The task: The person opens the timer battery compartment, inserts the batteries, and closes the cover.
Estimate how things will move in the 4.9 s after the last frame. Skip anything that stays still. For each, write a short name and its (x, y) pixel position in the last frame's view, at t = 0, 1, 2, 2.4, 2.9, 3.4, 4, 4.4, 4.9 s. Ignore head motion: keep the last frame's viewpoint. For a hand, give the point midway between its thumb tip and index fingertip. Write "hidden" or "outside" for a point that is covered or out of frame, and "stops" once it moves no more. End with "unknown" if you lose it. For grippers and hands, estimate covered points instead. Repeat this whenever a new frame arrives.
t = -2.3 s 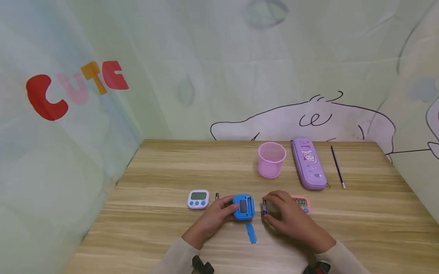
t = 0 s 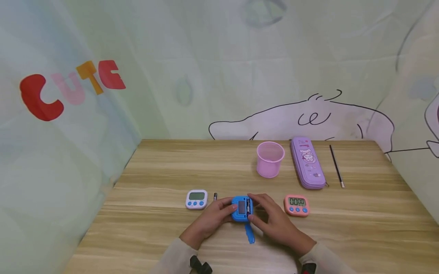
right hand: (240, 203) (239, 205) (239, 206) (239, 206) (240, 206) (239, 206) (239, 206) (241, 209) (242, 224)

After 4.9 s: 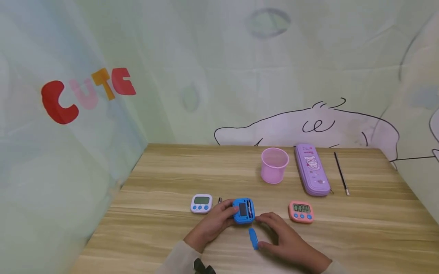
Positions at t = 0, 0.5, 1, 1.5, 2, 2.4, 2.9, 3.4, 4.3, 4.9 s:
blue battery cover: (254, 238) (253, 238) (254, 237) (257, 241) (258, 229) (262, 217) (262, 213) (256, 210) (252, 211) (252, 211)
right hand: (246, 228) (245, 234) (244, 234) (248, 239) (249, 226) (252, 213) (253, 209) (248, 205) (244, 205) (244, 206)

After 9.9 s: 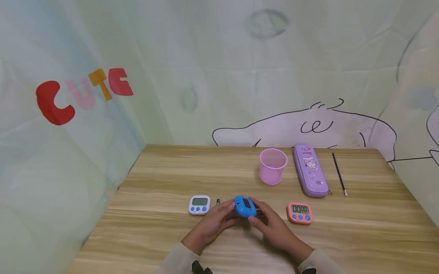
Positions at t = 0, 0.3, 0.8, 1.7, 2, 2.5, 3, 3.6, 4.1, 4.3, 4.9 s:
left hand: (230, 200) (230, 200) (229, 199) (230, 199) (230, 199) (229, 201) (231, 206) (217, 197) (196, 195) (196, 199) (194, 203)

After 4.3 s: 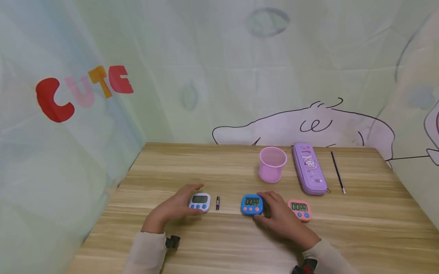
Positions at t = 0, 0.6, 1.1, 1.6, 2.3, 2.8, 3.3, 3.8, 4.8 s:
white digital timer: (200, 202) (200, 202) (200, 202) (200, 201) (212, 195) (234, 201) (240, 205) (242, 211) (247, 210)
left hand: (196, 197) (194, 201) (194, 201) (194, 200) (205, 193) (223, 198) (230, 197) (234, 202) (235, 206)
right hand: (247, 203) (248, 203) (248, 203) (248, 203) (248, 198) (245, 199) (241, 201) (240, 202) (236, 207)

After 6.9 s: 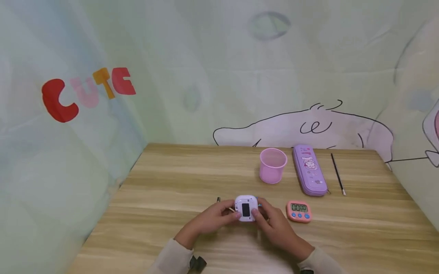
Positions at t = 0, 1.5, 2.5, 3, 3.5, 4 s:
white digital timer: (246, 209) (245, 221) stops
left hand: (234, 211) (233, 217) stops

